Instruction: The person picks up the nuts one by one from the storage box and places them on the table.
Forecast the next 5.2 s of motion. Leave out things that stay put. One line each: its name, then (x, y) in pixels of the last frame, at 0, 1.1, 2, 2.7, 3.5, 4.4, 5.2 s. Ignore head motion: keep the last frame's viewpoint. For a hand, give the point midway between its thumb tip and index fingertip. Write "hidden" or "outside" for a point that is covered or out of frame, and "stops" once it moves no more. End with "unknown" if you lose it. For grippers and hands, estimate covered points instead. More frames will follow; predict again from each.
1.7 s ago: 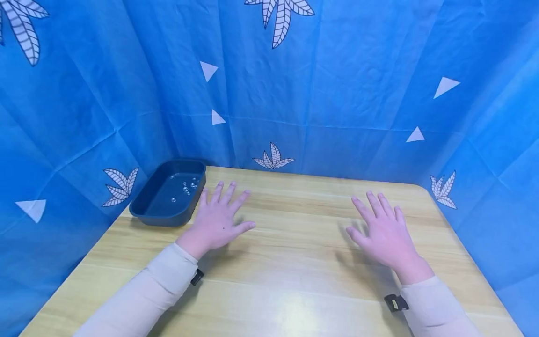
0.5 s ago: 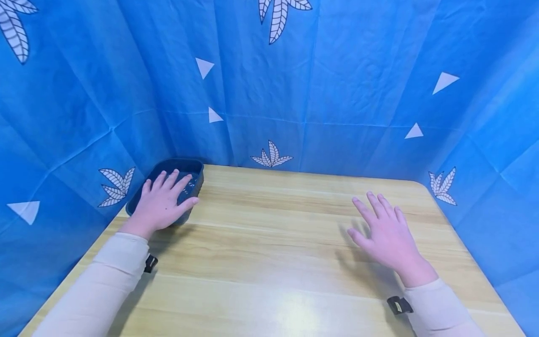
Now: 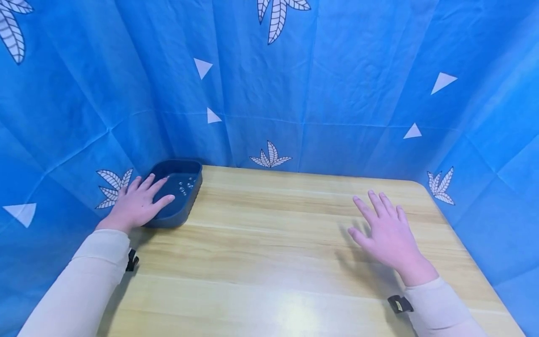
dark blue storage box: (166, 193) (181, 191) (203, 193) (227, 201) (257, 214) (290, 228) (301, 233)
small silver nut: (180, 183) (190, 181) (210, 184) (230, 190) (258, 202) (289, 213) (298, 216)
small silver nut: hidden (182, 199) (204, 201) (227, 209) (255, 223) (285, 235) (298, 235)
left hand: (164, 188) (171, 200) (192, 210) (212, 234) (239, 254) (269, 273) (282, 279)

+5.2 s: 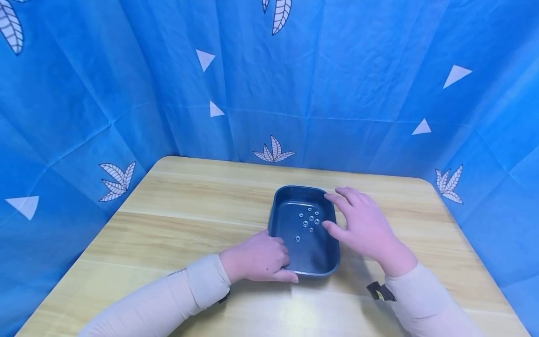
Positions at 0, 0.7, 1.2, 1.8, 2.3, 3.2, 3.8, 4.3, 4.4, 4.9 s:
left hand: (284, 277) (286, 276) (289, 271) (291, 271) (291, 271) (286, 271) (284, 270) (284, 269) (284, 269) (287, 264)
right hand: (323, 209) (306, 207) (303, 203) (297, 199) (291, 198) (292, 209) (296, 215) (296, 215) (297, 215) (296, 219)

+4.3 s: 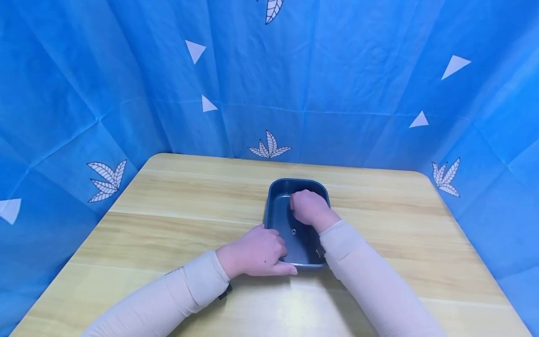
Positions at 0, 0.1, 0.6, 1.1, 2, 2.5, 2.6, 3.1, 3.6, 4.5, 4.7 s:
right hand: (293, 212) (294, 213) (293, 217) (290, 211) (300, 197) (316, 193) (320, 193) (333, 202) (334, 211) stops

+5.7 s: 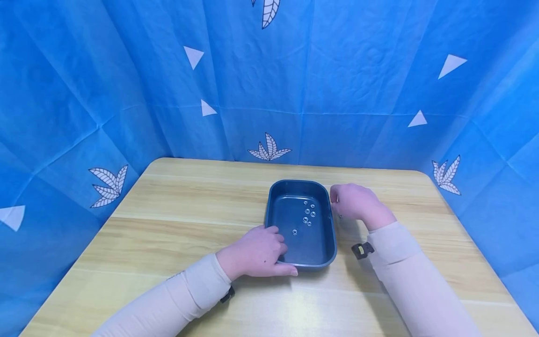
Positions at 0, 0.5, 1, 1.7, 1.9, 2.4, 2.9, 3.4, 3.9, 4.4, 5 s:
right hand: (332, 204) (329, 203) (320, 202) (304, 204) (298, 206) (293, 209) (289, 217) (288, 227) stops

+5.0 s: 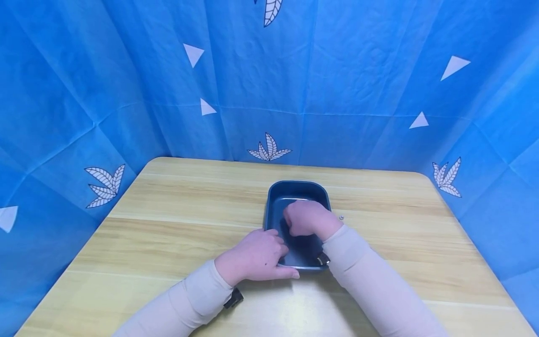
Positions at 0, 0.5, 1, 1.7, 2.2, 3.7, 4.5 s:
right hand: (291, 229) (291, 217) (298, 208) (321, 199) (336, 201) (330, 214) (328, 219)

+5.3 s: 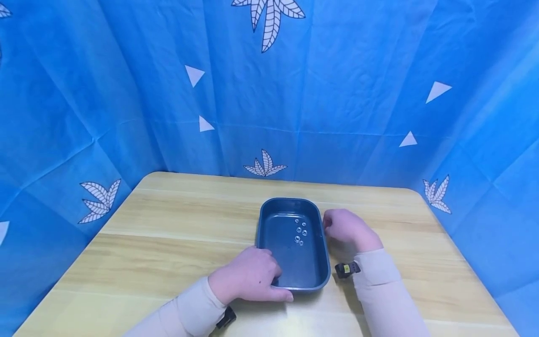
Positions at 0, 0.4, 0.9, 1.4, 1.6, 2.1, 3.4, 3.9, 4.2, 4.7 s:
right hand: (324, 231) (327, 225) (327, 220) (319, 217) (313, 217) (300, 217) (291, 236) stops

